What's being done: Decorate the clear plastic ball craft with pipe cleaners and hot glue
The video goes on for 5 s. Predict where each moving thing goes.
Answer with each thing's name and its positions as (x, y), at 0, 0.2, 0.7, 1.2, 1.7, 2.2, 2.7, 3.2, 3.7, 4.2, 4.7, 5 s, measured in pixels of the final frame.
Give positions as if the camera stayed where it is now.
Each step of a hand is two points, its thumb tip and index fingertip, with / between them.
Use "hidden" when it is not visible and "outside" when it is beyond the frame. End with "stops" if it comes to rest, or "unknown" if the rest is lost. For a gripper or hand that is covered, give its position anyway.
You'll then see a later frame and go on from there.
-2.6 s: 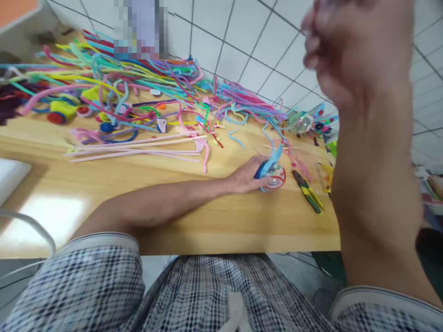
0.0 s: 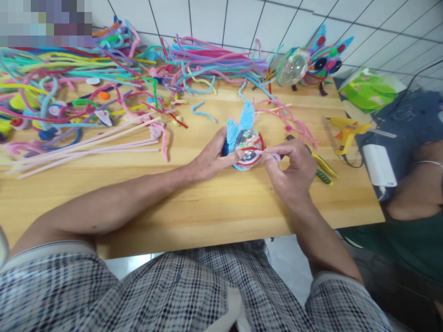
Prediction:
short light pink pipe cleaner piece: (266, 153) (270, 150) (286, 157) (271, 158) stops
short pale stick: hidden hidden hidden hidden hidden hidden (284, 142) (273, 159) (275, 159) (273, 161) stops
left hand: (245, 154)/(242, 134) (245, 153)/(240, 138) (245, 156)/(238, 140) (242, 156)/(238, 144) (243, 159)/(240, 138) (243, 158)/(241, 138) (244, 155)/(238, 143) (246, 154)/(239, 139) (248, 153)/(239, 138) (246, 148)/(241, 137) (247, 155)/(236, 140) (245, 153)/(236, 138)
right hand: (265, 151)/(263, 155) (274, 147)/(271, 152) (283, 154)/(284, 159) (283, 119)/(276, 118) (285, 116)/(281, 115) (297, 107)/(295, 110) (290, 138)/(291, 143) (276, 156)/(279, 160) (278, 156)/(281, 162) (280, 157)/(281, 162) (277, 158)/(279, 163) (275, 159)/(277, 164)

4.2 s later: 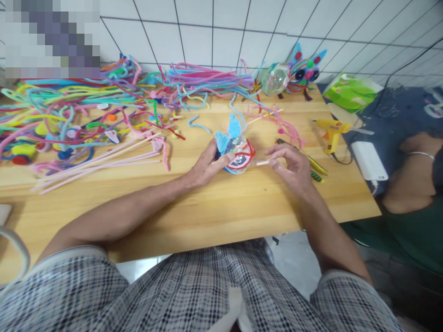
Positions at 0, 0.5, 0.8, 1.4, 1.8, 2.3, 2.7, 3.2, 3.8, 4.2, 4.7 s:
yellow hot glue gun: (333, 129) (333, 129) (333, 129) (333, 129) (334, 130) (341, 121) (312, 144) (286, 161) (282, 163) stops
left hand: (236, 154)/(233, 144) (237, 160)/(229, 147) (236, 159)/(228, 145) (233, 157)/(230, 147) (232, 161)/(232, 150) (232, 160)/(234, 147) (241, 166)/(235, 144) (235, 163)/(235, 147) (239, 167)/(236, 149) stops
right hand: (268, 160)/(270, 164) (266, 160)/(268, 165) (265, 161)/(267, 166) (281, 160)/(279, 163) (334, 145)/(345, 143) (327, 128)/(330, 128) (294, 159)/(293, 153) (276, 172)/(280, 175) (274, 174)/(277, 175) stops

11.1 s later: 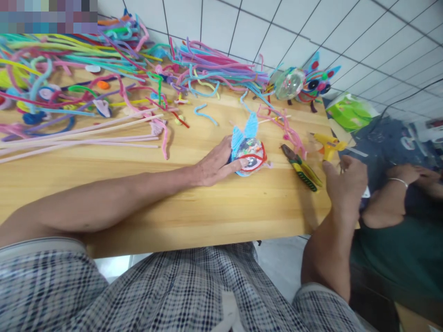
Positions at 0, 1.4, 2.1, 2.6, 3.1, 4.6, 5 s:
clear plastic ball craft with blue ears: (248, 155) (247, 156) (239, 141) (228, 130) hidden (235, 134) (236, 133)
small metal scissors: hidden hidden hidden hidden (273, 140) (253, 148) (254, 148)
left hand: (247, 165)/(250, 145) (248, 164)/(245, 147) (239, 144)/(237, 125) (231, 133)/(223, 114) unknown

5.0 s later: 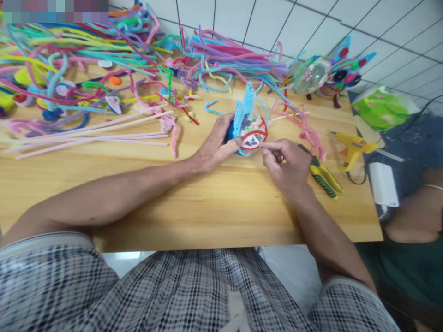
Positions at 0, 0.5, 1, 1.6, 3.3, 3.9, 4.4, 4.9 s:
clear plastic ball craft with blue ears: (248, 132) (248, 132) (248, 132) (247, 132) (243, 131) (242, 114) stops
short light pink pipe cleaner piece: hidden hidden hidden hidden hidden (271, 183) (259, 165) (258, 165)
small metal scissors: (268, 148) (268, 150) (266, 151) (266, 151) (281, 151) stops
left hand: (244, 144)/(242, 119) (247, 147)/(243, 119) (249, 145)/(243, 119) (247, 145)/(242, 118) (223, 119)/(223, 107) (286, 190)/(259, 193) (262, 165)/(246, 172) (258, 168)/(245, 176)
right hand: (263, 148)/(256, 147) (262, 149)/(256, 147) (261, 150)/(254, 149) (262, 150)/(255, 149) (282, 168)/(283, 171) (265, 184)/(268, 181) (267, 158)/(269, 164) (257, 168)/(256, 160)

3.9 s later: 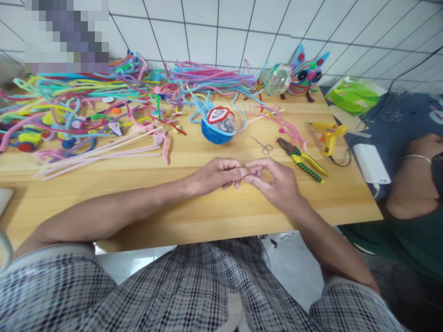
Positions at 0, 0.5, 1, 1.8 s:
short light pink pipe cleaner piece: (251, 172) (237, 158) (237, 160) (241, 158)
left hand: (256, 173)/(240, 182) (233, 156)/(227, 166) (235, 161)/(228, 171) (233, 155)/(226, 166)
right hand: (245, 174)/(246, 171) (244, 152)/(248, 157) (240, 164)/(237, 156) (244, 159)/(243, 165)

